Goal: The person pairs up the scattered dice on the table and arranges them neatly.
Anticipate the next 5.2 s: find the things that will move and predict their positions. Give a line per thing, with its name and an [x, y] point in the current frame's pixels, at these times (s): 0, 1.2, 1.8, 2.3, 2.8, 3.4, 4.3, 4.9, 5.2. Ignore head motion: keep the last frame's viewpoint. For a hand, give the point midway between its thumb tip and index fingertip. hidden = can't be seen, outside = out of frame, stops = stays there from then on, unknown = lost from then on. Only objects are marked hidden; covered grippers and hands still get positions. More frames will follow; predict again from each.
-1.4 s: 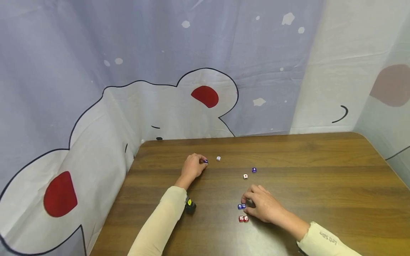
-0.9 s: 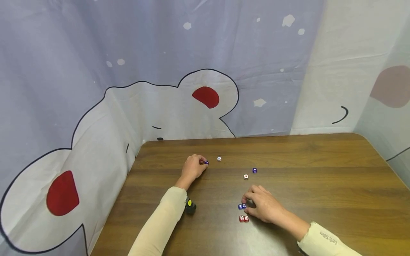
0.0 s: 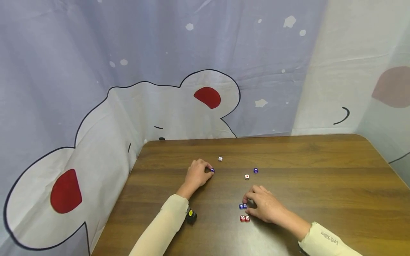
dark purple-blue die: [213, 171] [222, 180] [226, 183] [228, 186] [231, 187] [235, 190] [237, 193] stops
left hand: [210, 170] [220, 180] [224, 183] [227, 186] [229, 188] [232, 190] [235, 192] stops
right hand: [243, 206] [243, 202] [249, 186] [253, 176] stops

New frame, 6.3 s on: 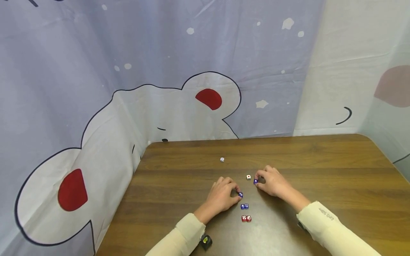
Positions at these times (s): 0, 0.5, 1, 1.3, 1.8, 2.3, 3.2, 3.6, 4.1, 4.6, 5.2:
dark purple-blue die: [256, 181] [254, 185] [251, 189] [250, 190] [247, 193] stops
left hand: [237, 195] [237, 195] [238, 195] [238, 194] [238, 194] [238, 195] [235, 185] [225, 164] [222, 158] stops
right hand: [253, 182] [251, 186] [249, 189] [248, 191] [246, 193] stops

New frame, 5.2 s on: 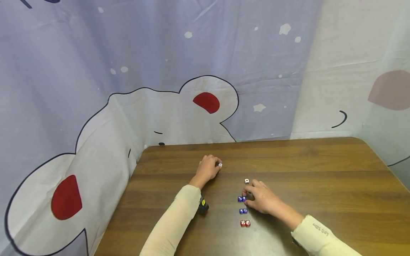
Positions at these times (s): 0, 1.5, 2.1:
white die with blue pips: [220, 165] [232, 181] [236, 185]
left hand: [219, 164] [230, 181] [233, 184]
right hand: [242, 199] [244, 181] [243, 183]

